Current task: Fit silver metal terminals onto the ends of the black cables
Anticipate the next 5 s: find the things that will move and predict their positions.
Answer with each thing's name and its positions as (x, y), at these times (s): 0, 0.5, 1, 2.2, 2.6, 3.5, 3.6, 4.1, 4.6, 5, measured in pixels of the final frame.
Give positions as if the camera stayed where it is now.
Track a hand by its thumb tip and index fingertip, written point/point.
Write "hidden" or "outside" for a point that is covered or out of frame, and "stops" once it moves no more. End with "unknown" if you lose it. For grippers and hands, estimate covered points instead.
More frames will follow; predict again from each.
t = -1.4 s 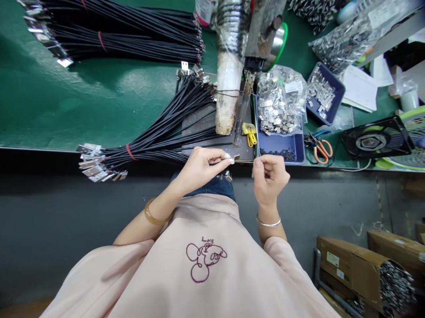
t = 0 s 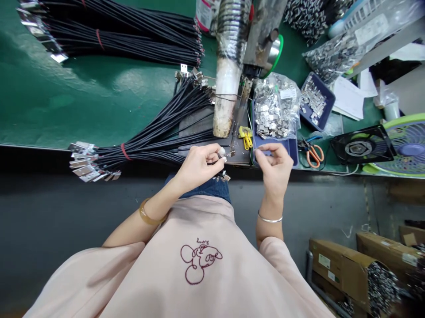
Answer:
silver metal terminal: (256, 151) (232, 154) (234, 157) (232, 155) (231, 174) hidden hidden hidden hidden hidden
silver metal terminal: hidden hidden hidden hidden hidden hidden (260, 157) (237, 154) (242, 154) (236, 159)
left hand: (224, 160)/(223, 162) (222, 163)/(220, 165) (226, 159)/(224, 163) (226, 155)/(223, 162) (224, 176)/(225, 180) (221, 170)/(225, 169) (223, 166)/(226, 167) (231, 159)/(228, 164) (230, 163)/(226, 166) (231, 160)/(230, 161)
right hand: (255, 150)/(257, 151) (235, 155)/(230, 162) (258, 158)/(259, 151) (236, 160)/(236, 164) (289, 164)/(295, 160) (269, 150)/(276, 156) (262, 154)/(268, 160) (241, 160)/(239, 160) (248, 159)/(246, 160) (243, 163)/(243, 163)

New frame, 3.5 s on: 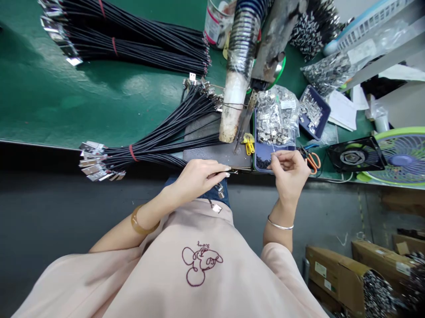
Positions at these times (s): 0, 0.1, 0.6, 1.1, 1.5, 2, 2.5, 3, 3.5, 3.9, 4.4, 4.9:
silver metal terminal: hidden (263, 162) (241, 159) (246, 159) (240, 163) (239, 160) stops
left hand: (225, 173)/(228, 173) (227, 170)/(229, 170) (235, 163)/(232, 168) (234, 167)/(229, 170) (235, 164)/(234, 165) (236, 166)/(233, 169) (233, 162)/(231, 165) (233, 157)/(231, 163) (232, 158)/(231, 164) (234, 160)/(234, 165) (233, 157)/(234, 159) (234, 161)/(235, 165)
right hand: (271, 156)/(277, 162) (264, 160)/(270, 165) (245, 165)/(243, 165) (251, 164)/(250, 165) (246, 167)/(246, 168) (244, 166)/(244, 166) (246, 167)/(246, 164) (238, 163)/(238, 166) (238, 165)/(236, 169) (241, 162)/(239, 165) (239, 160)/(238, 164) (241, 164)/(239, 168)

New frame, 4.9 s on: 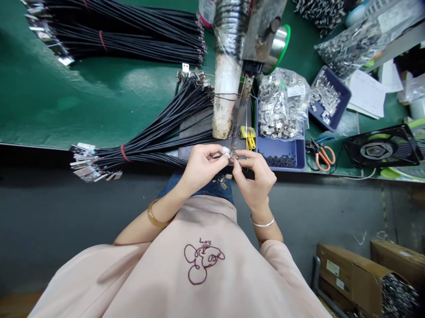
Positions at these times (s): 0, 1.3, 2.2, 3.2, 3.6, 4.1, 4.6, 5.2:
left hand: (230, 158)/(231, 163) (227, 155)/(229, 159) (227, 158)/(229, 163) (228, 157)/(232, 159) (227, 157)/(231, 160) (226, 154)/(227, 162) (226, 158)/(226, 166) (226, 159)/(223, 166)
right hand: (237, 163)/(235, 167) (236, 160)/(236, 166) (234, 158)/(234, 163) (235, 160)/(235, 166) (235, 160)/(236, 165) (234, 157)/(235, 162) (236, 160)/(235, 164) (261, 168)/(265, 160)

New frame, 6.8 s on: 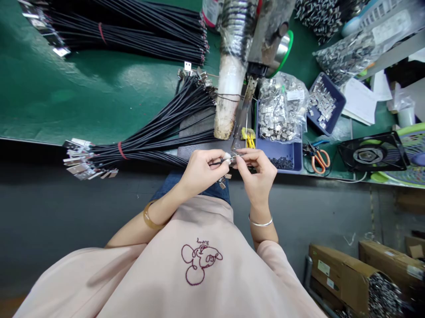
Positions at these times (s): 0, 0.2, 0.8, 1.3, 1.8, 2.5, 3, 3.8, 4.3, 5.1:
silver metal terminal: (234, 158) (234, 154) (234, 152) (234, 159) (235, 163) (239, 172) hidden hidden hidden hidden
silver metal terminal: hidden hidden hidden hidden hidden hidden (279, 150) (232, 155) (232, 156) (234, 162)
left hand: (227, 163)/(226, 169) (227, 160)/(224, 166) (227, 158)/(224, 164) (228, 163)/(226, 168) (227, 165)/(223, 171) (226, 172)/(225, 177) (225, 162)/(223, 162) (226, 164)/(222, 166) (226, 165)/(222, 167) (228, 165)/(227, 168)
right hand: (238, 158)/(239, 162) (237, 161)/(235, 163) (235, 160)/(235, 165) (237, 158)/(238, 163) (240, 168)/(241, 167) (264, 154)/(265, 156) (277, 150)/(278, 152) (235, 156)/(233, 163) (236, 157)/(234, 164) (238, 160)/(234, 160)

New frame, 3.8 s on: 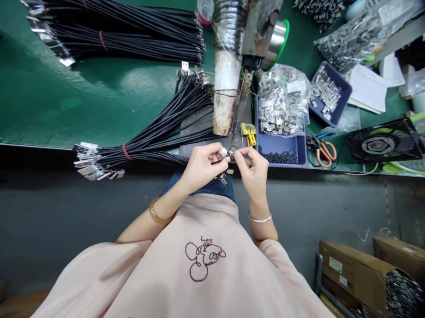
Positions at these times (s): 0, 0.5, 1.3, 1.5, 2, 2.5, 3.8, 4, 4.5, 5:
silver metal terminal: (232, 151) (233, 152) (235, 158) (237, 159) (233, 154) (233, 152) (229, 170) hidden hidden hidden
left hand: (227, 160)/(223, 162) (227, 162)/(223, 164) (229, 161)/(228, 165) (229, 159)/(228, 164) (228, 156)/(227, 161) (227, 156)/(226, 162) (224, 173)/(225, 176) (208, 146)/(211, 148) (213, 148)/(216, 148) (228, 163)/(229, 165)
right hand: (235, 152)/(234, 159) (236, 152)/(235, 160) (239, 155)/(235, 156) (249, 159)/(245, 153) (238, 155)/(239, 158) (236, 154)/(237, 159) (277, 170)/(284, 156) (277, 145)/(277, 145) (271, 144)/(273, 145) (274, 142)/(275, 146)

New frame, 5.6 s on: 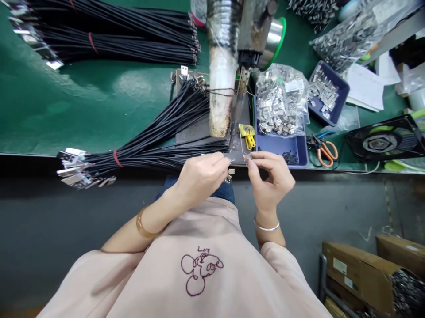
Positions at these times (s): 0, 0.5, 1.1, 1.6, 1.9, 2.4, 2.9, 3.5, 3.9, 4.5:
silver metal terminal: (248, 156) (232, 156) (242, 152) (237, 155) (236, 152) stops
left hand: (226, 163)/(224, 171) (227, 165)/(226, 167) (228, 160)/(228, 167) (228, 163)/(227, 166) (228, 158)/(229, 162) (227, 154)/(227, 159) (226, 156)/(226, 160) (226, 157)/(228, 158) (226, 154)/(229, 155) (225, 154)/(230, 155)
right hand: (250, 163)/(250, 164) (233, 161)/(232, 162) (251, 163)/(248, 161) (239, 164)/(239, 165) (241, 163)/(242, 163) (235, 162)/(234, 166) (233, 164)/(232, 168) (236, 160)/(234, 163) stops

